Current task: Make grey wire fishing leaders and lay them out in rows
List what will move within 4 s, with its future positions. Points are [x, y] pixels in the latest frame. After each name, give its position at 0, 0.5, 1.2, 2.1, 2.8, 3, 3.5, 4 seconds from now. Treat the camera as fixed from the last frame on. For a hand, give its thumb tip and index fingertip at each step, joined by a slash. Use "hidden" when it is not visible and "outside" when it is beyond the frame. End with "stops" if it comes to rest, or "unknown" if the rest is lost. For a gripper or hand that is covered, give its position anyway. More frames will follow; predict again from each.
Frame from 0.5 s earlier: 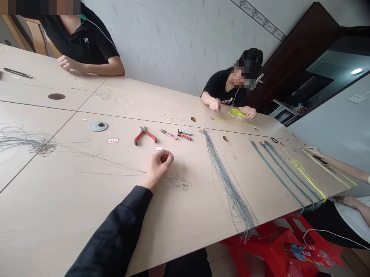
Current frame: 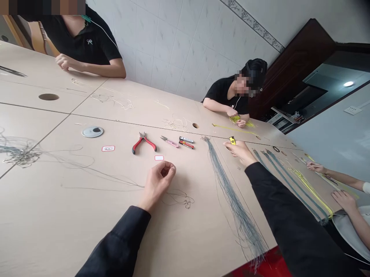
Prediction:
yellow and black lighter: [232, 141] [214, 133] [193, 178] [194, 176] [192, 180] [193, 176] [189, 170] [191, 169]
grey wire leader: [238, 196] [229, 192] hidden hidden hidden hidden hidden hidden
left hand: [175, 169]/[174, 172] [176, 169]/[175, 172] [177, 169]/[176, 172] [178, 184]/[186, 181] [181, 184]/[186, 183] [182, 182]/[183, 186] [176, 171]/[177, 174] [180, 170]/[179, 172]
right hand: [222, 142]/[227, 145] [208, 136]/[209, 139] [190, 183]/[195, 188] [191, 182]/[196, 185] [191, 186]/[196, 187] [188, 180]/[192, 181] [181, 171]/[182, 165] [184, 168]/[183, 174]

